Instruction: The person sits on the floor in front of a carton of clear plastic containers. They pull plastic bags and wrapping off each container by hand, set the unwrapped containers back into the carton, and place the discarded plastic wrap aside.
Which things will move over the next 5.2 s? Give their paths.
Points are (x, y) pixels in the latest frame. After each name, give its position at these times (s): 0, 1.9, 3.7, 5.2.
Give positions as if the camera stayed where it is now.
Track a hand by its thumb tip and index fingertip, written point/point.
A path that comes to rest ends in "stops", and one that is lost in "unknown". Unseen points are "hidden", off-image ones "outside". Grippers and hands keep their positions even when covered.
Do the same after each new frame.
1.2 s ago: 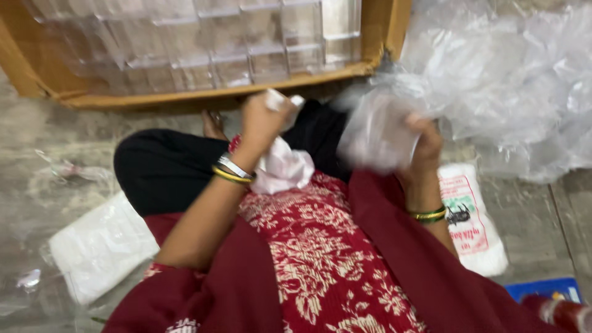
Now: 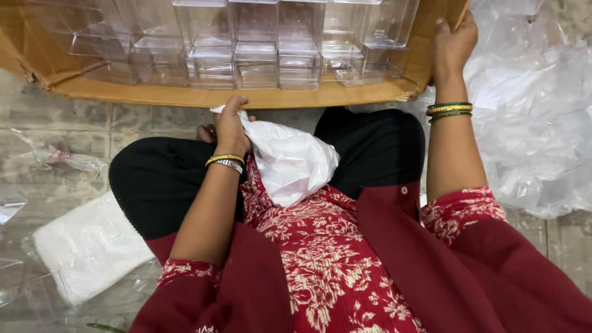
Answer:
large cardboard carton: (236, 51) (240, 65) (207, 76) outside
bunch of white plastic bags: (289, 159) (290, 158) hidden (176, 170)
clear plastic lid: hidden (116, 241) hidden (296, 100)
left hand: (244, 96)/(239, 97) (240, 97)/(238, 101) (141, 226)/(110, 241) (264, 92)/(261, 79)

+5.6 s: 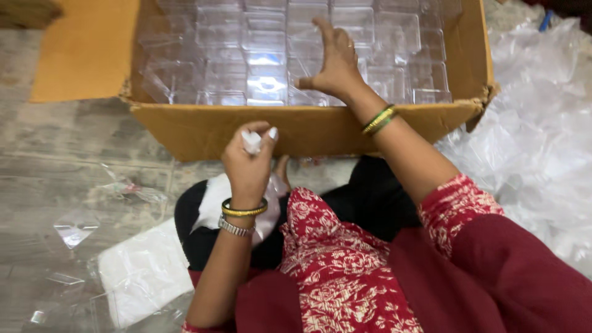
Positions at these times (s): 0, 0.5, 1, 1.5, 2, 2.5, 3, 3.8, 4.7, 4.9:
bunch of white plastic bags: (239, 199) (265, 208) (305, 228) (316, 239) (321, 237) (327, 232) (337, 229) (376, 207) (366, 246) (370, 233)
clear plastic lid: (319, 57) (321, 61) (346, 181) (381, 191) (372, 202) (384, 206) (423, 214) (476, 234) (476, 234) hidden
clear plastic container: (307, 69) (303, 61) (325, 173) (344, 183) (353, 196) (365, 198) (415, 211) (489, 251) stops
thin translucent plastic bag: hidden hidden hidden hidden hidden hidden hidden hidden (452, 243) (424, 225)
left hand: (272, 132)/(265, 126) (278, 140)/(271, 128) (306, 179)/(310, 155) (328, 195)/(329, 167) (344, 203)/(346, 173) (353, 199)/(355, 162) (387, 193)/(377, 163) (392, 177)/(390, 131) (401, 214)/(399, 213) (400, 192)/(391, 193)
right hand: (300, 89)/(314, 25) (307, 100)/(318, 33) (338, 210)/(343, 154) (365, 227)/(398, 156) (368, 241)/(376, 169) (368, 243)/(394, 157) (427, 209)/(431, 180) (416, 188)/(424, 150) (508, 237)/(503, 240) (476, 216)/(485, 213)

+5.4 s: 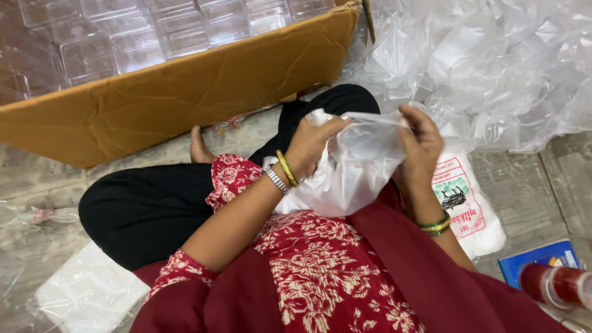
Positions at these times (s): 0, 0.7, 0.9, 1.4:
large cardboard carton: (176, 56) (176, 56) (176, 56) (161, 22)
bunch of white plastic bags: (319, 185) (269, 171) (247, 167) (222, 155)
clear plastic container: (370, 148) (421, 62) hidden hidden
thin translucent plastic bag: (368, 153) (431, 66) hidden hidden
left hand: (343, 126)/(343, 136) (248, 100)/(253, 108) (180, 95)/(183, 108) (134, 68)/(151, 82)
right hand: (397, 129)/(394, 110) (456, 86)/(463, 82) (465, 70)/(499, 56) outside

